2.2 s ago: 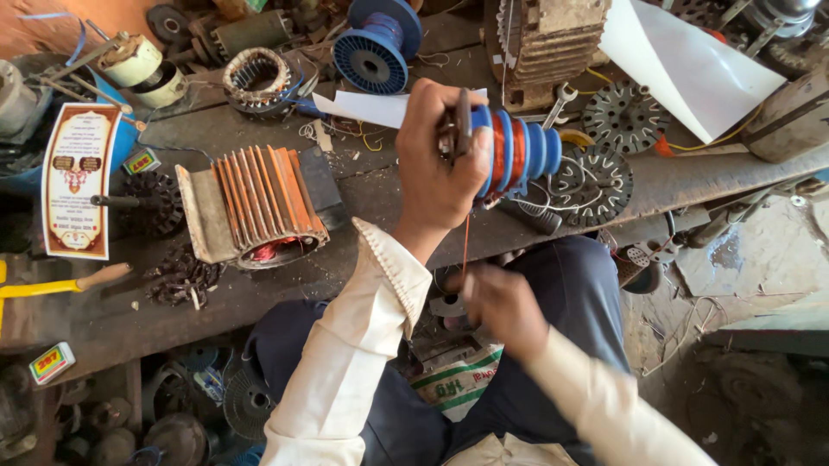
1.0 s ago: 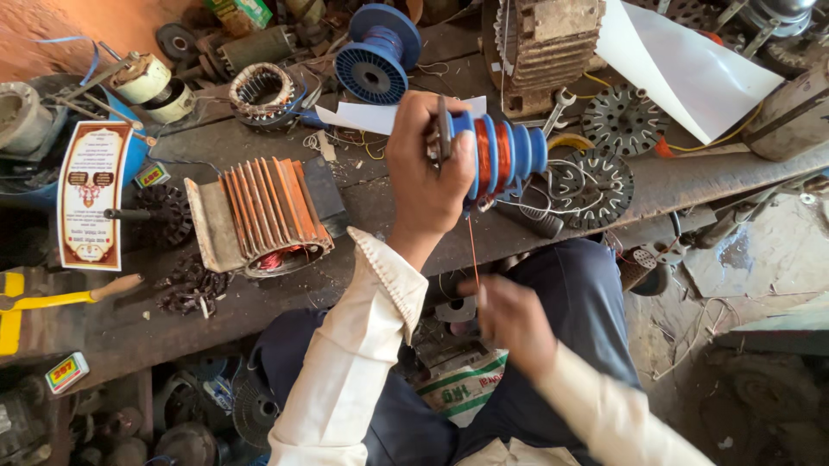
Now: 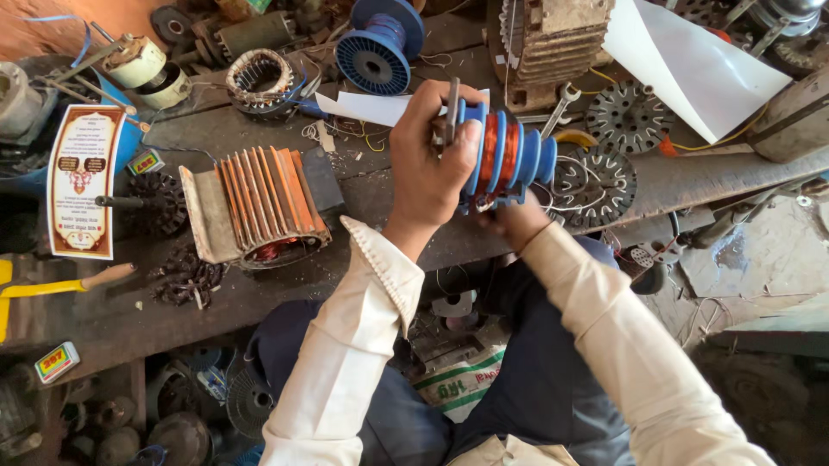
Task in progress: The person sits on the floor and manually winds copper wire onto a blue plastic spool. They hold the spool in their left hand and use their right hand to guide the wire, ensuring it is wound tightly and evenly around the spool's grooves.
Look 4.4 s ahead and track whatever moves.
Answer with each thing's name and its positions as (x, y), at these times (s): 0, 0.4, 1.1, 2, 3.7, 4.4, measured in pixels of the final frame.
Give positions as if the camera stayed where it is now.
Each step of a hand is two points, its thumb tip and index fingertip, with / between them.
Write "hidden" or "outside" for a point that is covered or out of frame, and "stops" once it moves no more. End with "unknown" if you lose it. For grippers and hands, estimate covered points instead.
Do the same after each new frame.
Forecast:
blue stepped winding spool: (503, 155) (469, 131) (512, 167) (518, 169) (489, 157) (498, 170)
copper wire strand: (477, 207) (473, 299) (497, 210) (510, 119) (470, 241) (504, 126)
left hand: (473, 126)/(473, 103) (432, 95)/(428, 85) (489, 145)/(480, 119) (498, 149)/(488, 121) (461, 134)/(450, 116) (480, 152)/(473, 120)
right hand: (477, 168)/(466, 166) (475, 407)/(460, 369) (484, 153)/(464, 160) (504, 97)/(496, 90) (478, 279)/(466, 295) (499, 125)/(501, 124)

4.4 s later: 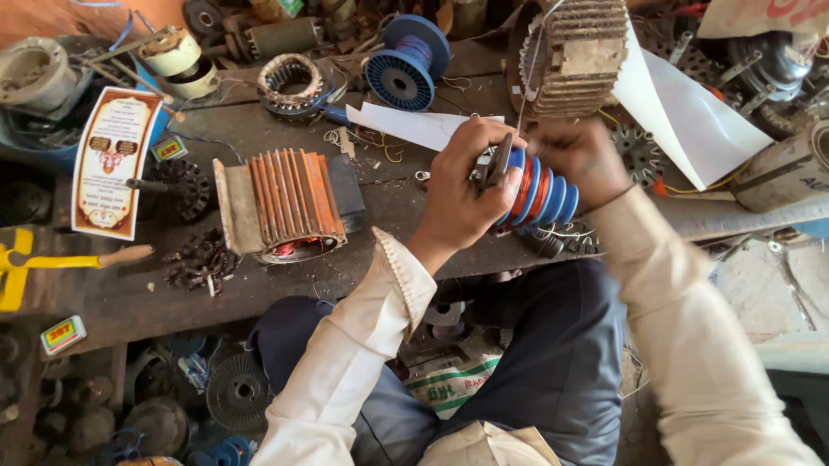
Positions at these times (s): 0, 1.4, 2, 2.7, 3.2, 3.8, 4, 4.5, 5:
blue stepped winding spool: (532, 190) (567, 166) (544, 156) (550, 145) (565, 141) (577, 177) (570, 175) (605, 164) (598, 180)
copper wire strand: (528, 150) (562, 137) (495, 215) (480, 215) (535, 207) (508, 220) (494, 223) (575, 227) (585, 147)
left hand: (517, 172)/(516, 144) (579, 86)/(550, 101) (550, 75)/(526, 101) (551, 56)/(532, 79) (568, 51)/(543, 72) (595, 100)/(564, 117) (584, 94)/(552, 116) (612, 95)/(584, 110) (615, 113)/(583, 126)
right hand: (525, 149)/(526, 148) (597, 125)/(584, 116) (507, 209)/(505, 220) (477, 246)/(464, 235) (580, 301)/(570, 294) (535, 168)/(520, 167) (491, 239)/(496, 249) (579, 275)/(582, 262) (588, 120)/(597, 109)

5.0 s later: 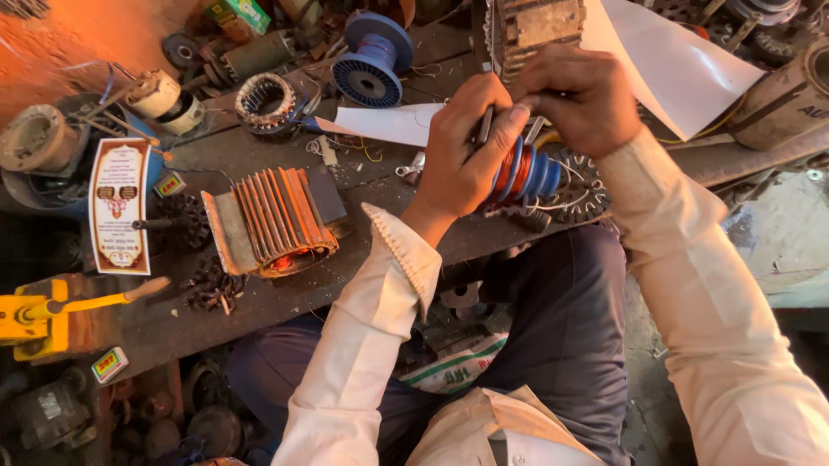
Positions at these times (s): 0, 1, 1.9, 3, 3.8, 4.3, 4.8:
blue stepped winding spool: (522, 173) (495, 172) (500, 149) (484, 141) (505, 168) (521, 154) (501, 177)
copper wire strand: (521, 136) (488, 207) (494, 125) (470, 226) (472, 228) (510, 188) (490, 208)
left hand: (523, 108)/(500, 123) (503, 96)/(488, 114) (488, 77)/(470, 96) (460, 68)/(448, 93) (496, 100)/(479, 116) (510, 84)/(488, 105) (501, 118)/(481, 130)
right hand: (519, 109)/(524, 97) (488, 181)/(485, 171) (569, 102)/(554, 114) (516, 310)/(500, 300) (471, 247)/(472, 263) (551, 225)/(531, 227) (488, 168)/(481, 170)

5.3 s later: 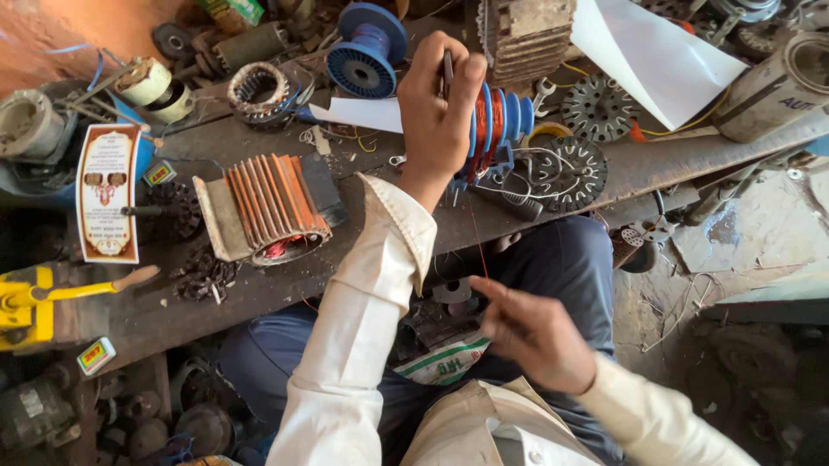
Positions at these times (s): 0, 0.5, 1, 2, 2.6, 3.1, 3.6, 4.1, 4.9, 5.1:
blue stepped winding spool: (491, 124) (492, 147) (474, 127) (485, 145) (501, 194) (482, 157) (473, 113) (522, 160) (488, 130) (491, 126)
copper wire strand: (478, 241) (487, 106) (457, 205) (496, 115) (517, 131) (462, 209) (474, 278) (531, 91) (457, 229) (489, 249)
left hand: (477, 56)/(458, 78) (465, 83)/(462, 75) (436, 59)/(449, 76) (459, 90)/(478, 81) (490, 158)/(487, 159) (452, 92)/(456, 110) (434, 50)/(433, 57) (521, 104)/(505, 111) (466, 64)/(463, 79) (469, 58)/(464, 71)
right hand: (482, 332)/(473, 290) (496, 91)/(491, 79) (460, 228)/(455, 246) (488, 111)/(479, 113) (526, 91)/(523, 94) (460, 222)/(459, 223) (487, 382)/(468, 356) (544, 44)/(539, 45) (456, 281)/(444, 280) (493, 306)/(476, 276)

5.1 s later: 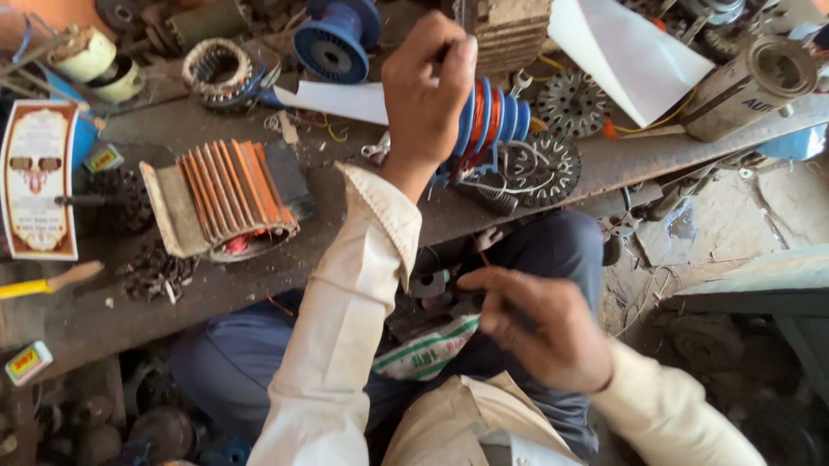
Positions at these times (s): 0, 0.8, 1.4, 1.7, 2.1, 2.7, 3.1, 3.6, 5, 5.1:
blue stepped winding spool: (486, 120) (489, 122) (485, 138) (481, 147) (449, 175) (443, 165) (439, 156) (434, 147) (551, 124) (561, 133)
copper wire strand: (481, 254) (444, 203) (484, 97) (486, 114) (441, 211) (442, 209) (444, 206) (447, 201) (562, 213) (576, 155)
left hand: (467, 43)/(459, 59) (469, 58)/(466, 68) (466, 74)/(459, 82) (466, 91)/(454, 98) (433, 122)/(434, 136) (230, 236)/(242, 241) (205, 224)/(217, 228) (428, 75)/(401, 102) (518, 53)/(507, 75) (541, 60)/(519, 88)
right hand: (485, 315)/(467, 282) (455, 213)/(440, 220) (518, 72)/(514, 79) (462, 121)/(453, 115) (428, 203)/(424, 206) (434, 330)/(420, 324) (431, 384)/(415, 365) (503, 190)/(479, 203) (598, 274)/(590, 265) (619, 162)/(606, 158)

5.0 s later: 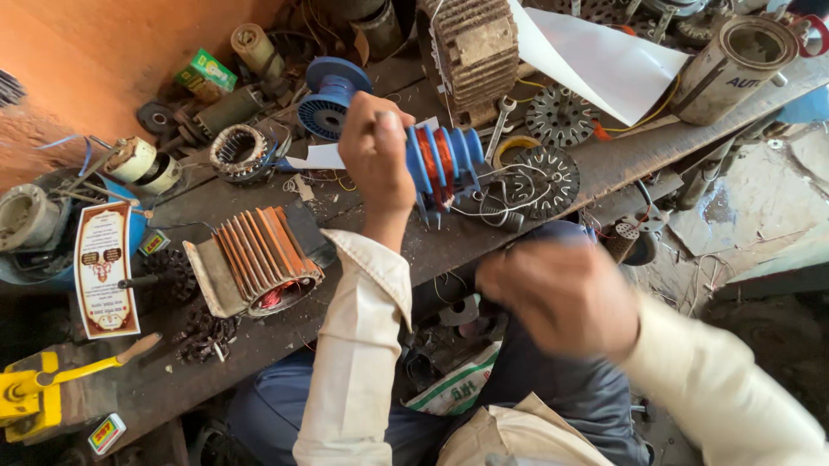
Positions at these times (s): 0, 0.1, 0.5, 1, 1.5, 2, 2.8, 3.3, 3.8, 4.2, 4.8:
blue stepped winding spool: (440, 162) (448, 169) (466, 177) (457, 178) (431, 138) (446, 146) (466, 180) (449, 152) (457, 152) (469, 167) (482, 176)
copper wire strand: (459, 238) (456, 187) (458, 142) (440, 238) (445, 263) (464, 265) (454, 223) (446, 261) (461, 165) (462, 130) (475, 131)
left hand: (386, 114)/(397, 128) (403, 117)/(407, 137) (432, 137)/(430, 150) (415, 131)/(420, 142) (371, 75)/(407, 93) (398, 91)/(407, 110) (433, 134)/(436, 147) (406, 98)/(412, 115) (423, 107)/(416, 121) (445, 124)/(436, 136) (466, 148)/(454, 150)
right hand: (501, 289)/(489, 282) (496, 186)/(480, 186) (457, 142)/(454, 147) (447, 257)/(454, 267) (465, 336)/(451, 319) (495, 308)/(477, 297) (470, 160)/(452, 163) (456, 316)/(444, 318) (511, 164)/(485, 166) (468, 99)/(463, 96) (478, 90)/(479, 82)

